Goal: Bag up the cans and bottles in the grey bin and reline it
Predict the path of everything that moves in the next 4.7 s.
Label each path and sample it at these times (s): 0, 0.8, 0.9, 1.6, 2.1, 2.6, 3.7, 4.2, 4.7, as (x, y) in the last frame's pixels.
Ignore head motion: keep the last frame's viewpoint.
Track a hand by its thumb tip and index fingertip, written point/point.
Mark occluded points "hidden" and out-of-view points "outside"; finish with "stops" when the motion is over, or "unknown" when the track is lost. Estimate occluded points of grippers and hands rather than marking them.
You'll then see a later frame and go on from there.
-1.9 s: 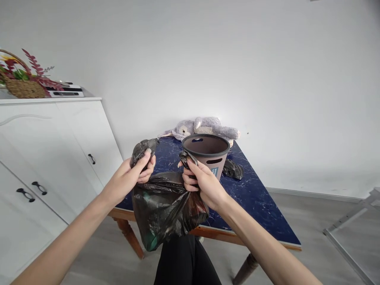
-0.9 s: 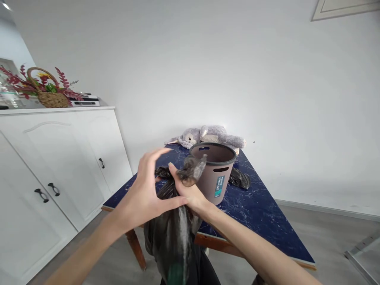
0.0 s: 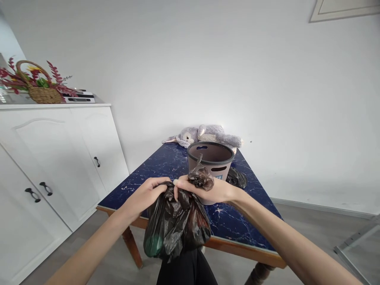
black plastic trash bag: (177, 222) (188, 221) (190, 223) (188, 229) (180, 229) (177, 234) (273, 197) (267, 200) (267, 200)
black plastic bin liner: (237, 179) (237, 179) (237, 179) (237, 179) (237, 179) (237, 179) (237, 179) (237, 179) (223, 173)
grey plastic bin: (211, 166) (211, 166) (211, 166) (211, 166) (211, 166) (211, 166) (211, 166) (214, 171) (192, 171)
left hand: (174, 184)/(173, 196) (179, 169)/(185, 178) (183, 166)/(188, 178) (184, 165)/(178, 177) (170, 166)/(169, 175) (162, 169)/(161, 174) (167, 187)/(165, 186) (214, 170)/(212, 162) (196, 170)/(191, 162)
right hand: (176, 182)/(176, 204) (191, 175)/(185, 176) (190, 174)/(184, 179) (188, 189)/(180, 186) (197, 209)/(190, 205) (192, 214)/(185, 198) (272, 184)/(276, 189) (245, 166)/(242, 164) (221, 159)/(222, 157)

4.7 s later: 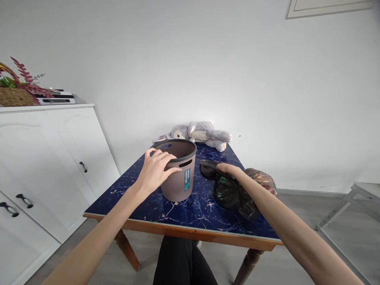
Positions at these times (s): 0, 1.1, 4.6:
black plastic bin liner: (210, 169) (188, 218) (189, 178)
grey plastic bin: (177, 170) (171, 165) (174, 203)
left hand: (183, 169)/(178, 161) (175, 204)/(175, 211) (170, 193)/(171, 182)
right hand: (209, 156)/(210, 154) (209, 197)/(220, 215) (193, 153)/(194, 153)

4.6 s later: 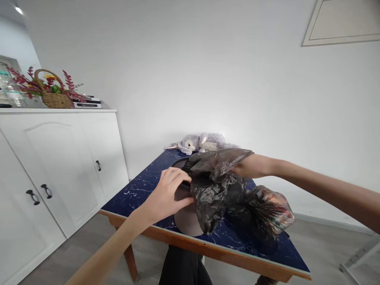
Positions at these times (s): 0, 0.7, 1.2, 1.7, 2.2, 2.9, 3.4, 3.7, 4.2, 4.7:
black plastic bin liner: (215, 184) (202, 179) (195, 182) (194, 185) (194, 175) (239, 158) stops
grey plastic bin: (190, 207) (192, 203) (192, 203) (193, 206) (198, 190) (234, 172) (237, 172) stops
left hand: (190, 197)/(192, 186) (168, 161)/(172, 172) (161, 176)/(163, 178) (166, 199)/(167, 203) (164, 204)/(161, 200) (161, 203)/(162, 204) (167, 201)/(166, 199) (172, 203)/(170, 193) stops
right hand: (214, 161)/(215, 162) (201, 148)/(200, 153) (209, 152)/(201, 161) (209, 197)/(204, 176) (206, 176)/(207, 173) (233, 168)/(233, 158) (213, 215)/(212, 219) stops

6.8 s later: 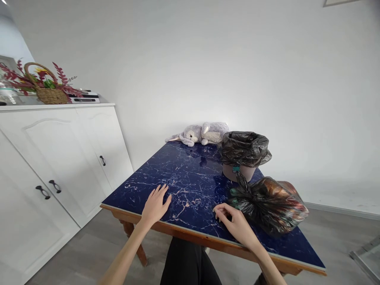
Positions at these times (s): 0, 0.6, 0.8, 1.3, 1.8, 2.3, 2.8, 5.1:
black plastic trash bag: (270, 204) (270, 204) (270, 204) (261, 202) (213, 198) (208, 197) (210, 204) (212, 213)
left hand: (172, 196)/(170, 187) (172, 196)/(170, 187) (172, 195)/(170, 187) (170, 195)/(170, 188) (198, 207)/(198, 204) (166, 184)/(166, 187) (175, 180)/(181, 182) unknown
right hand: (216, 210)/(214, 214) (215, 211)/(213, 216) (235, 203)/(232, 204) (244, 204)/(242, 203) (208, 210)/(203, 202) (236, 198)/(235, 198) (241, 222)/(232, 225) (229, 207)/(231, 211)

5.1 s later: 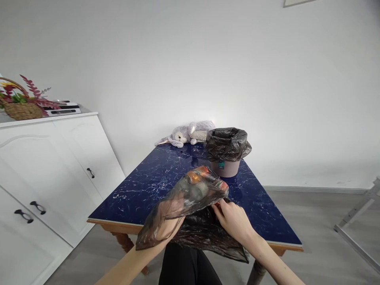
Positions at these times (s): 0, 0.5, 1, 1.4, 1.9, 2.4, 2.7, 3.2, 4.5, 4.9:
black plastic trash bag: (193, 214) (196, 223) (201, 215) (203, 217) (199, 209) (190, 202) (199, 209) (198, 204) (189, 208) (191, 202)
clear water bottle with teal cap: hidden hidden hidden hidden hidden (186, 188) (186, 188) (183, 187) (120, 184) (123, 182)
right hand: (216, 204)/(218, 208) (213, 197)/(214, 203) (221, 198)/(224, 203) (224, 199)/(227, 206) (213, 191)/(210, 193) (205, 191)/(202, 178) (201, 193)/(195, 183) (207, 190)/(208, 184) (213, 193)/(208, 190) (214, 192)/(206, 188)

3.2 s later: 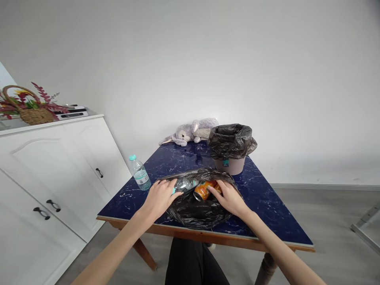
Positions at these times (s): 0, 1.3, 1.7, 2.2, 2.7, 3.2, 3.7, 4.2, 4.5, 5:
black plastic trash bag: (201, 202) (192, 206) (194, 200) (206, 197) (200, 199) (199, 198) (199, 198) (199, 201) (204, 205) (200, 200)
clear water bottle with teal cap: (185, 185) (124, 183) stops
orange soda can: (202, 192) (202, 192) (204, 187) (205, 184) (166, 172) (157, 174) stops
orange soda can: (216, 188) hidden hidden (223, 188) (221, 190) (218, 190) (220, 190) (214, 189) (213, 186) (143, 183)
left hand: (180, 192)/(177, 181) (122, 174)/(111, 170) (203, 206)/(206, 197) (206, 194)/(200, 180) (166, 177)/(159, 166) (161, 170)/(157, 165) (164, 164)/(161, 157) (213, 200)/(209, 184) (201, 195)/(199, 178) (141, 186)/(144, 169)
right hand: (211, 188)/(211, 181) (216, 191)/(212, 188) (217, 190)/(210, 186) (211, 193)/(214, 179) (212, 193)/(214, 179) (211, 193)/(214, 182) (211, 195)/(214, 180) (209, 203)/(211, 184) (210, 199)/(216, 177) (212, 196)/(217, 176)

